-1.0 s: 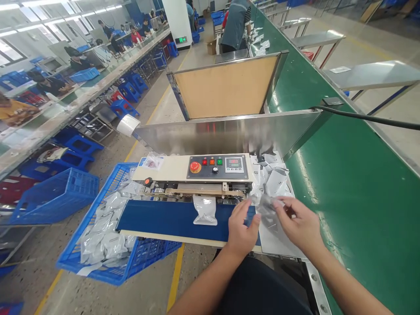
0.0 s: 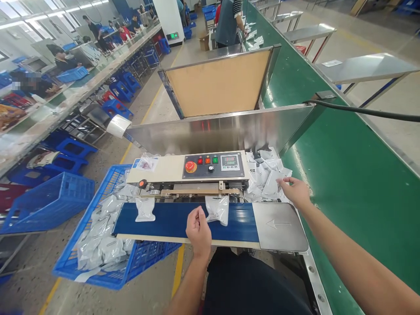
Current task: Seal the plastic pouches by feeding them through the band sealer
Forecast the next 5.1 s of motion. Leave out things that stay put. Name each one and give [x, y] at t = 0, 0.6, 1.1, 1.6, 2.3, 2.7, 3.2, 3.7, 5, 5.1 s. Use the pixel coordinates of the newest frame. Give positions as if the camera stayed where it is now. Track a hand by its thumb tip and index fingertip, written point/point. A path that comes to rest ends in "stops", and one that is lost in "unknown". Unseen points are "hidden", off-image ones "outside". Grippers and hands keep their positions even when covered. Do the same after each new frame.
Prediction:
white plastic pouch: [272, 184] [264, 213] [233, 207] [200, 208] [200, 208] [200, 208] hidden hidden hidden hidden
white plastic pouch: hidden [298, 185] [298, 185] [300, 184] [275, 223] [263, 225] [232, 209] [197, 211] [197, 211] hidden
white plastic pouch: hidden hidden hidden hidden hidden hidden [258, 187] [263, 208] [193, 215] [193, 215]
white plastic pouch: hidden hidden hidden hidden hidden hidden hidden hidden [268, 178] [265, 198]
left hand: [202, 210]/[202, 207] [256, 207]/[259, 222] [224, 198]/[225, 205] [186, 219]/[189, 216] [266, 219]/[269, 215] [253, 212]/[257, 226] [220, 198]/[222, 201] [243, 216]/[244, 210] [220, 217]/[224, 213] [241, 217]/[242, 209]
right hand: [278, 178]/[283, 184] [271, 209]/[269, 209] [270, 190]/[270, 195] [311, 181]/[309, 189] [285, 231]/[281, 234] [268, 219]/[266, 218] [253, 181]/[255, 185] [268, 199]/[273, 207] [271, 176]/[276, 182] [269, 191]/[276, 198]

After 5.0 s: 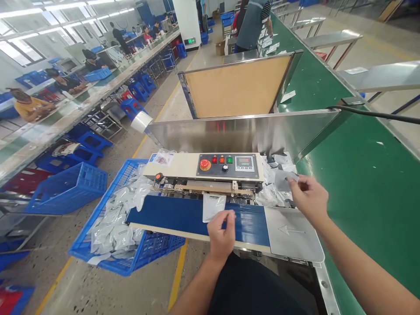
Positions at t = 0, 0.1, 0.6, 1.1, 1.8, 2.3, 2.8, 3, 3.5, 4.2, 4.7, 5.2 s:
white plastic pouch: [284, 180] [280, 200] [273, 221] [232, 210] [232, 210] [232, 210] [232, 210] hidden hidden hidden hidden hidden
white plastic pouch: hidden hidden hidden hidden [293, 221] [252, 208] [217, 202] [217, 202] [217, 202] [217, 202] hidden hidden
white plastic pouch: hidden hidden hidden hidden hidden hidden [271, 175] [283, 203] [273, 218] [220, 210] stops
white plastic pouch: hidden hidden hidden hidden hidden hidden hidden hidden hidden [278, 176] [280, 223] [261, 212]
left hand: [232, 215]/[235, 212] [254, 217]/[254, 209] [258, 207]/[260, 221] [216, 211]/[216, 208] [265, 210]/[265, 226] [237, 198]/[238, 204] [224, 213]/[227, 212] [261, 215]/[262, 209] [261, 205]/[262, 218] [207, 208]/[210, 208] [271, 213]/[275, 228] [253, 200]/[252, 214]
right hand: [287, 179]/[292, 186] [284, 194]/[291, 202] [279, 206]/[282, 215] [262, 184]/[266, 186] [285, 215]/[282, 216] [266, 186]/[267, 192] [276, 169]/[277, 171] [287, 199]/[288, 199] [283, 207]/[284, 216] [279, 168]/[283, 172] [291, 215]/[285, 211] [269, 203]/[273, 212]

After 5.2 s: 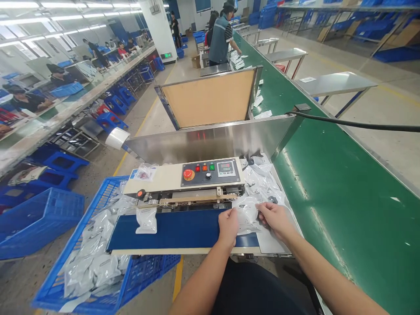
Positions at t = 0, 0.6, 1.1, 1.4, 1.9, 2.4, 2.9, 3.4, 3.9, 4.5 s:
white plastic pouch: [246, 214] [202, 215] [202, 215] [202, 215] [202, 215] hidden hidden hidden hidden hidden
white plastic pouch: hidden [251, 175] [258, 177] [261, 217] [249, 216] [212, 217] [212, 217] [212, 217] [212, 217] hidden
white plastic pouch: hidden hidden hidden hidden hidden [254, 173] [262, 217] [258, 218] [242, 213] [198, 215]
left hand: [238, 204]/[240, 217] [200, 223]/[205, 222] [241, 215]/[242, 208] [252, 212]/[259, 217] [239, 203]/[242, 214] [198, 219]/[201, 215] [254, 213]/[258, 211] [249, 211]/[255, 217] [232, 201]/[235, 208] [212, 221]/[216, 219]
right hand: [253, 204]/[258, 212] [250, 170]/[250, 170] [264, 178]/[266, 181] [272, 216]/[267, 210] [257, 206]/[261, 213] [257, 167]/[258, 166] [268, 210]/[269, 211] [260, 221]/[260, 223] [249, 206]/[253, 214] [269, 165]/[272, 168]

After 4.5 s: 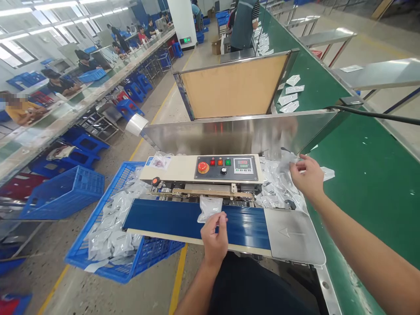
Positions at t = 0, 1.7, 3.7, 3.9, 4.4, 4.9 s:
white plastic pouch: [287, 163] [209, 209] hidden hidden hidden hidden
white plastic pouch: [326, 173] [324, 200] [201, 208] stops
white plastic pouch: hidden [313, 165] [319, 191] [324, 188] [309, 234] [264, 217]
left hand: [223, 217]/[228, 214] [215, 228]/[216, 225] [212, 227]/[212, 226] [236, 219]/[238, 218] [278, 214]/[280, 219] [249, 201]/[250, 210]
right hand: [293, 165]/[295, 169] [325, 189]/[325, 194] [321, 186]/[325, 193] [323, 192]/[324, 194] [295, 233]/[290, 223] [303, 212]/[305, 222]

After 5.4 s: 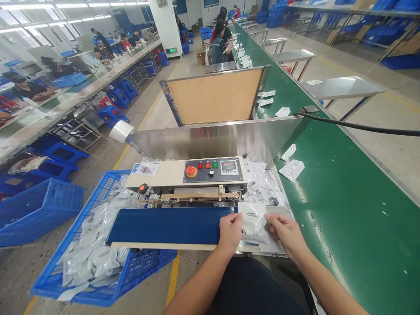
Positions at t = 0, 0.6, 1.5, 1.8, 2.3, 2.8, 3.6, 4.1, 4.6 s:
white plastic pouch: [253, 220] [225, 209] [182, 214] [182, 214] [182, 214] hidden hidden hidden hidden
white plastic pouch: hidden [254, 194] [267, 220] [272, 227] [285, 209] [266, 218] [216, 215] stops
white plastic pouch: hidden hidden hidden hidden hidden hidden [249, 170] [267, 202] [262, 219]
left hand: [245, 212]/[246, 225] [215, 203]/[215, 206] [259, 214]/[264, 219] [263, 219]/[266, 219] [244, 208]/[245, 212] [257, 209]/[256, 222] [205, 220]/[202, 213] [249, 212]/[249, 206] [249, 206]/[249, 218]
right hand: [262, 214]/[264, 222] [251, 183]/[254, 189] [276, 216]/[273, 210] [277, 218]/[273, 219] [292, 204]/[294, 215] [274, 211]/[274, 221] [245, 167]/[248, 169] [268, 197]/[272, 201] [267, 208]/[270, 210]

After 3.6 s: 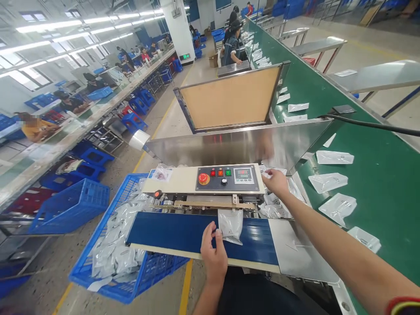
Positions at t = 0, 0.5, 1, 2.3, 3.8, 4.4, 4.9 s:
white plastic pouch: [267, 178] [290, 219] [283, 237] [185, 225] hidden hidden hidden
white plastic pouch: hidden hidden hidden [297, 243] [207, 218] stops
white plastic pouch: [337, 208] [337, 208] [337, 208] [337, 208] hidden hidden [375, 278]
white plastic pouch: [327, 182] [327, 182] [327, 182] [327, 182] [327, 182] [332, 214] [337, 241]
white plastic pouch: [335, 157] [335, 157] [335, 157] [335, 157] [335, 157] [358, 208] [386, 269]
left hand: [219, 230]/[216, 222] [268, 227]/[267, 218] [267, 218]/[267, 231] [290, 238]/[293, 237] [209, 229]/[208, 225] [203, 264]/[202, 260] [277, 235]/[268, 220]
right hand: [262, 173]/[266, 175] [291, 211]/[295, 215] [289, 223]/[292, 224] [312, 243]/[301, 234] unknown

